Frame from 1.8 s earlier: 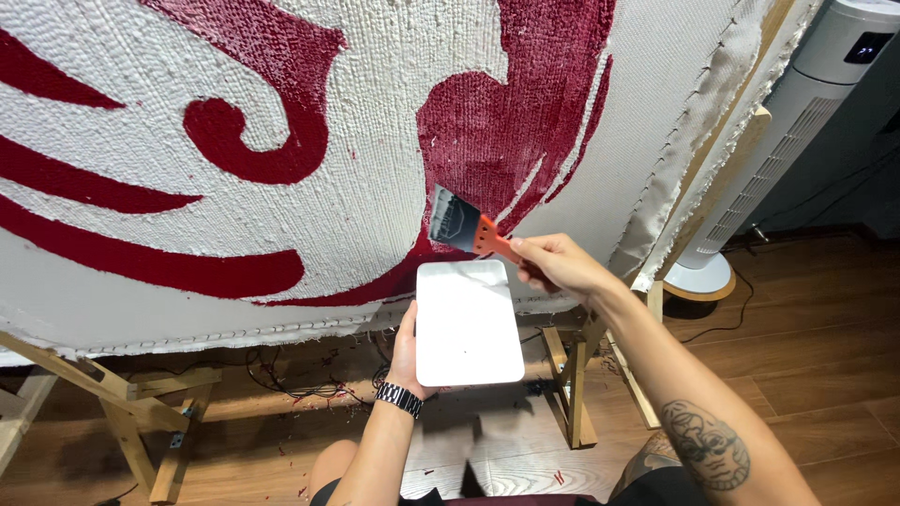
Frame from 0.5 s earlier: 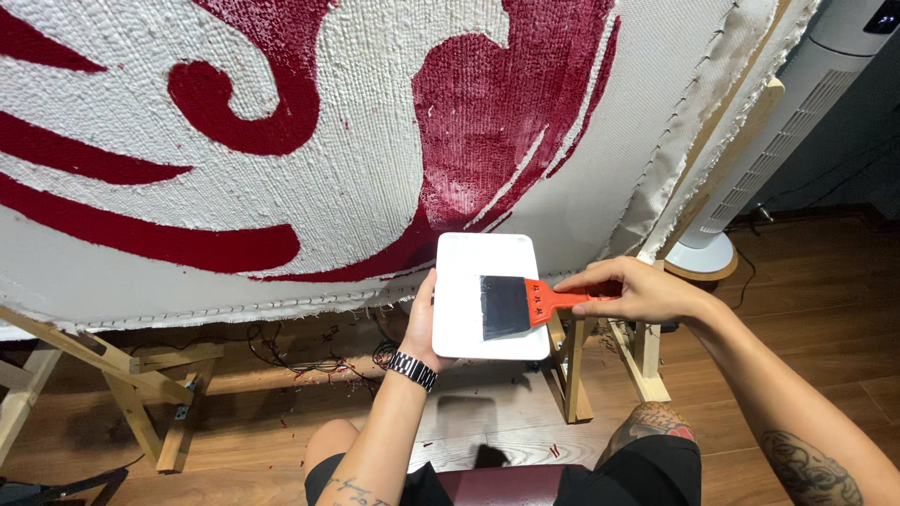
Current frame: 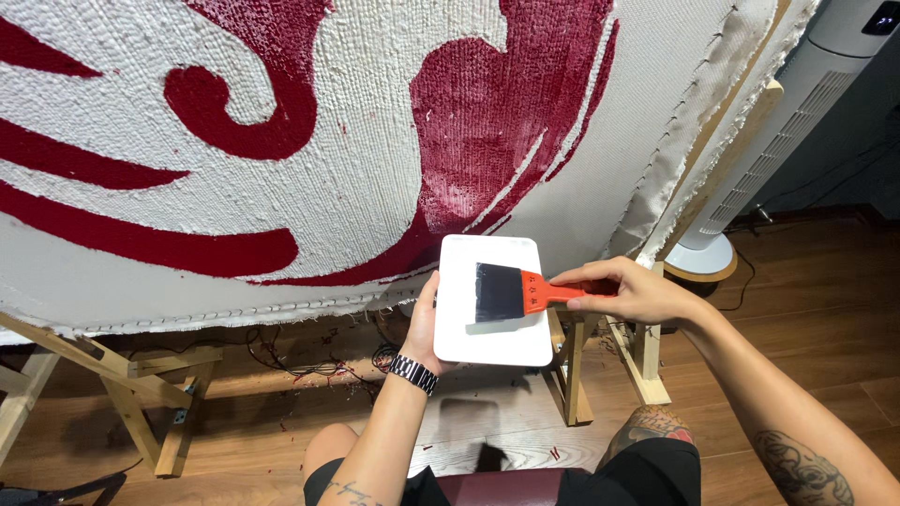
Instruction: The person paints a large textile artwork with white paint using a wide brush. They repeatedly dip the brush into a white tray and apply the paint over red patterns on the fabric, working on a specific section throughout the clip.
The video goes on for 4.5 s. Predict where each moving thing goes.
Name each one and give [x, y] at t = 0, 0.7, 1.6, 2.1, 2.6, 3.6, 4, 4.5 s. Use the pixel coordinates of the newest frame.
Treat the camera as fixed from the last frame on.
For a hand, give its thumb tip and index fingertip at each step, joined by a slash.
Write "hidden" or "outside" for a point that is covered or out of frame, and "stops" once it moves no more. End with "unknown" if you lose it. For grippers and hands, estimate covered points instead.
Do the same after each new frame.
white rectangular tray: [491, 301] [490, 290] [489, 286] stops
orange-handled wide scraper: [532, 292] [544, 251] [543, 238] [558, 162] [551, 182] [533, 179] stops
left hand: [443, 270]/[491, 277] [440, 262]/[484, 266] [439, 258]/[481, 262] stops
right hand: [568, 306]/[549, 283] [587, 262]/[567, 247] [588, 242]/[569, 231] [600, 161]/[597, 193] [591, 180]/[593, 216] [572, 179]/[578, 212] [584, 187]/[585, 220] [585, 191]/[577, 216]

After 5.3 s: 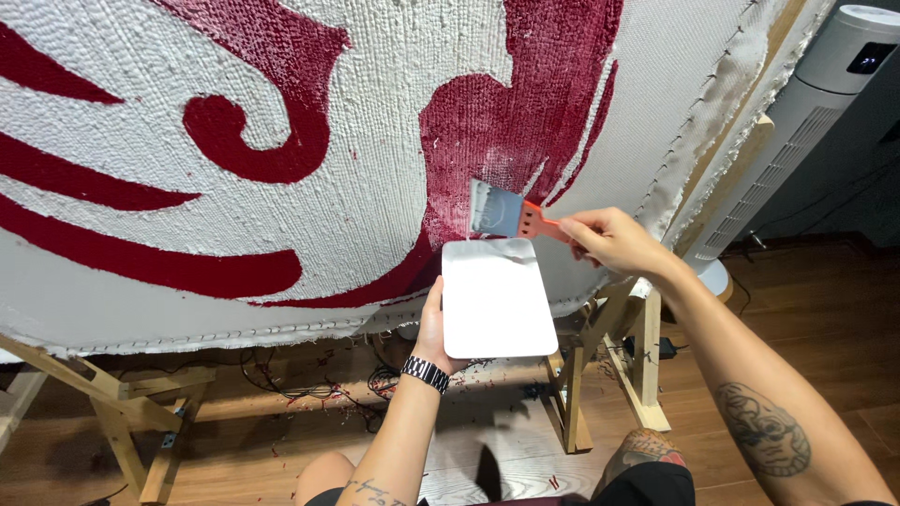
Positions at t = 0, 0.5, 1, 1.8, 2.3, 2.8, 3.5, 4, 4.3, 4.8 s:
white rectangular tray: [496, 299] [499, 299] [496, 299] [484, 309] [458, 318] [455, 315] [470, 323] [473, 325] stops
orange-handled wide scraper: [527, 221] [527, 227] [532, 228] [523, 235] [533, 242] [571, 235] [510, 218] [563, 211] [553, 217] [521, 193]
left hand: [444, 269]/[486, 276] [444, 269]/[488, 277] [442, 270]/[485, 278] [432, 280]/[472, 285] [408, 290]/[449, 292] [405, 287]/[445, 290] [422, 295]/[461, 300] [423, 300]/[467, 302] [428, 299]/[473, 302] [430, 296]/[477, 301]
right hand: [567, 224]/[570, 252] [567, 234]/[564, 254] [570, 233]/[567, 254] [561, 238]/[556, 258] [566, 239]/[563, 265] [610, 242]/[597, 257] [545, 243]/[534, 226] [588, 235]/[578, 218] [581, 242]/[572, 226] [552, 213]/[535, 196]

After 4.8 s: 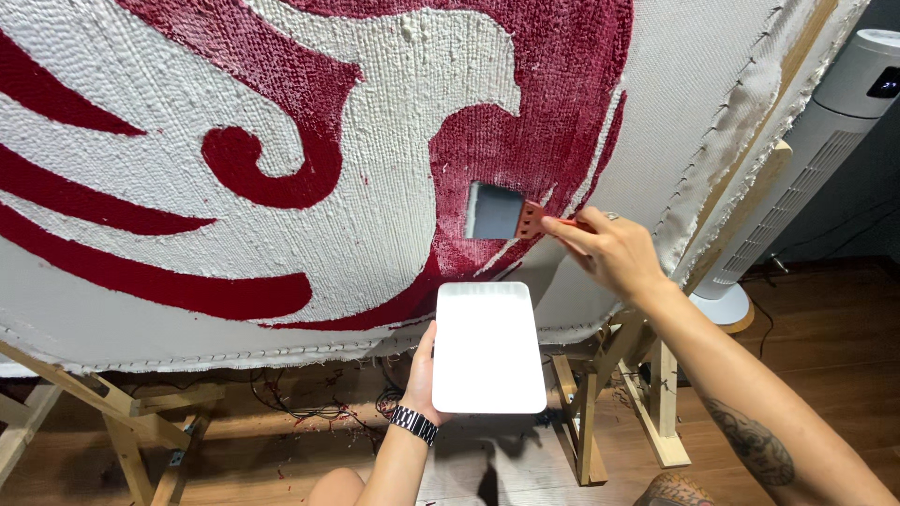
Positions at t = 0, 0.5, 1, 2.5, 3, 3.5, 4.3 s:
white rectangular tray: [487, 349] [497, 347] [504, 347] [512, 344] [511, 344] [517, 343] [518, 348]
orange-handled wide scraper: [529, 221] [587, 220] [629, 237] [571, 155] [616, 153] [659, 209] [589, 352]
left hand: [437, 322]/[484, 327] [447, 319]/[491, 324] [455, 316]/[498, 321] [461, 313]/[508, 318] [460, 314]/[508, 320] [463, 309]/[511, 312] [465, 313]/[513, 320]
right hand: [560, 240]/[543, 223] [620, 242]/[605, 226] [661, 264]/[649, 243] [614, 150]/[623, 187] [660, 154]/[663, 181] [715, 219]/[703, 219] [638, 365]/[616, 339]

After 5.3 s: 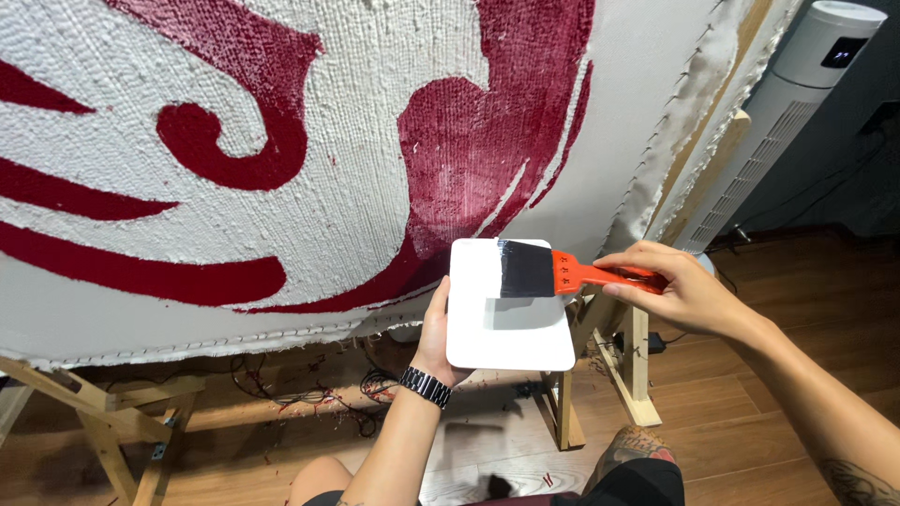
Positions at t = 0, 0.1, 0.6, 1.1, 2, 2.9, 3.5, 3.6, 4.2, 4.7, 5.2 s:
white rectangular tray: [508, 305] [515, 301] [541, 284] [538, 287] [563, 243] [563, 243] [556, 257] [556, 262] [553, 265] [555, 261] [552, 256]
orange-handled wide scraper: [565, 273] [573, 265] [598, 249] [596, 257] [610, 143] [618, 107] [609, 153] [595, 160] [632, 103] [659, 77] [660, 46]
left hand: [454, 272]/[502, 276] [459, 269]/[508, 272] [484, 252]/[537, 256] [483, 255]/[533, 258] [490, 209]/[551, 211] [489, 209]/[548, 208] [492, 221]/[549, 223] [490, 222]/[545, 226] [489, 230]/[545, 229] [490, 224]/[549, 226] [486, 221]/[548, 223]
right hand: [608, 292]/[596, 265] [620, 284]/[605, 260] [645, 272]/[631, 246] [640, 278]/[628, 250] [664, 153]/[643, 148] [666, 96]/[680, 143] [654, 149]/[659, 188] [639, 156]/[646, 191] [684, 95]/[695, 144] [717, 65]/[718, 119] [718, 30]/[709, 77]

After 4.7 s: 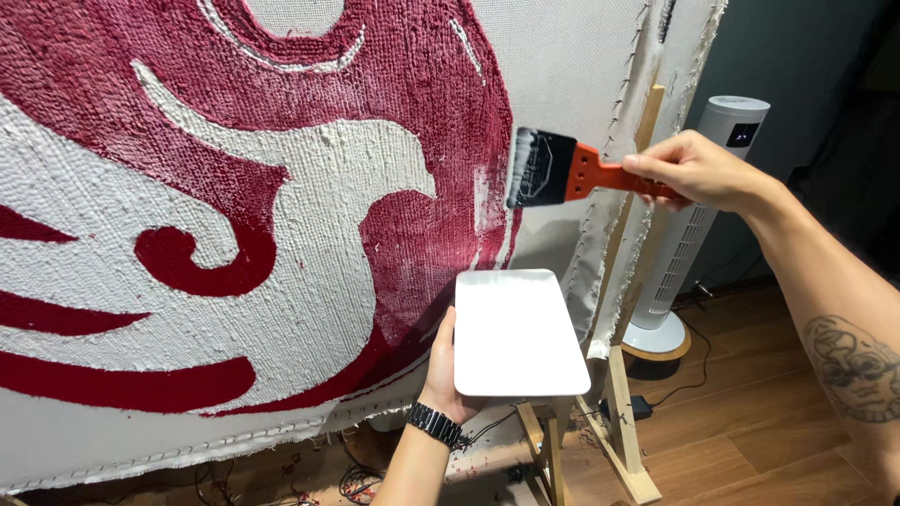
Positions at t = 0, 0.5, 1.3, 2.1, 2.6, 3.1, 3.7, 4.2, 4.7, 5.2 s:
white rectangular tray: [516, 333] [512, 329] [511, 328] [500, 325] [495, 327] [494, 332] [492, 333] [477, 338] [466, 342] [426, 361]
orange-handled wide scraper: [581, 171] [577, 148] [582, 128] [545, 143] [547, 181] [550, 142] [519, 180] [565, 209] [550, 224] [511, 229]
left hand: [453, 304]/[508, 300] [448, 301]/[506, 298] [447, 301]/[505, 299] [436, 300]/[491, 297] [432, 303]/[487, 299] [429, 308]/[484, 304] [428, 310]/[483, 304] [415, 313]/[470, 308] [403, 319]/[457, 311] [365, 341]/[418, 331]
right hand: [623, 162]/[633, 202] [618, 136]/[620, 169] [621, 115]/[628, 153] [582, 127]/[594, 151] [586, 161]/[594, 182] [584, 121]/[591, 127] [560, 170]/[582, 200] [604, 208]/[608, 239] [586, 233]/[597, 271] [522, 276]/[529, 239]

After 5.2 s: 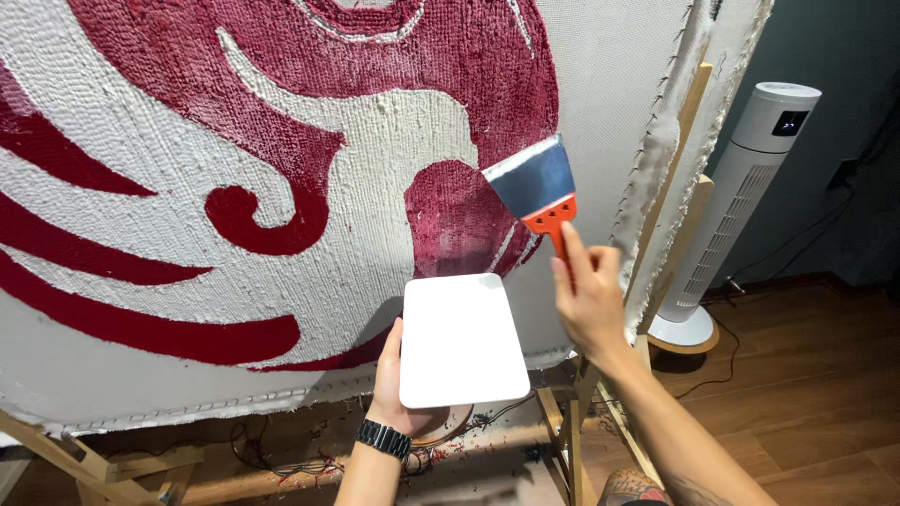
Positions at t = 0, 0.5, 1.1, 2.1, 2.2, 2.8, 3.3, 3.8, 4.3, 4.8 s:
white rectangular tray: [460, 340] [453, 347] [446, 348] [441, 349] [440, 349] [430, 356] [432, 359] [433, 359] [420, 367] [422, 365]
orange-handled wide scraper: [548, 215] [517, 223] [508, 241] [515, 294] [525, 286] [523, 225] [523, 278] [519, 307] [556, 312] [532, 283]
left hand: [403, 318]/[453, 311] [394, 326]/[447, 317] [387, 326]/[437, 316] [381, 328]/[432, 319] [380, 329]/[431, 318] [369, 336]/[421, 325] [372, 338]/[422, 328] [374, 339]/[421, 328] [360, 347]/[408, 335] [362, 346]/[412, 335]
right hand: [557, 262]/[566, 226] [509, 268]/[523, 231] [499, 283]/[513, 249] [510, 341]/[525, 302] [514, 333]/[532, 295] [516, 270]/[529, 232] [517, 321]/[528, 284] [516, 353]/[528, 315] [574, 346]/[559, 324] [546, 296]/[548, 314]

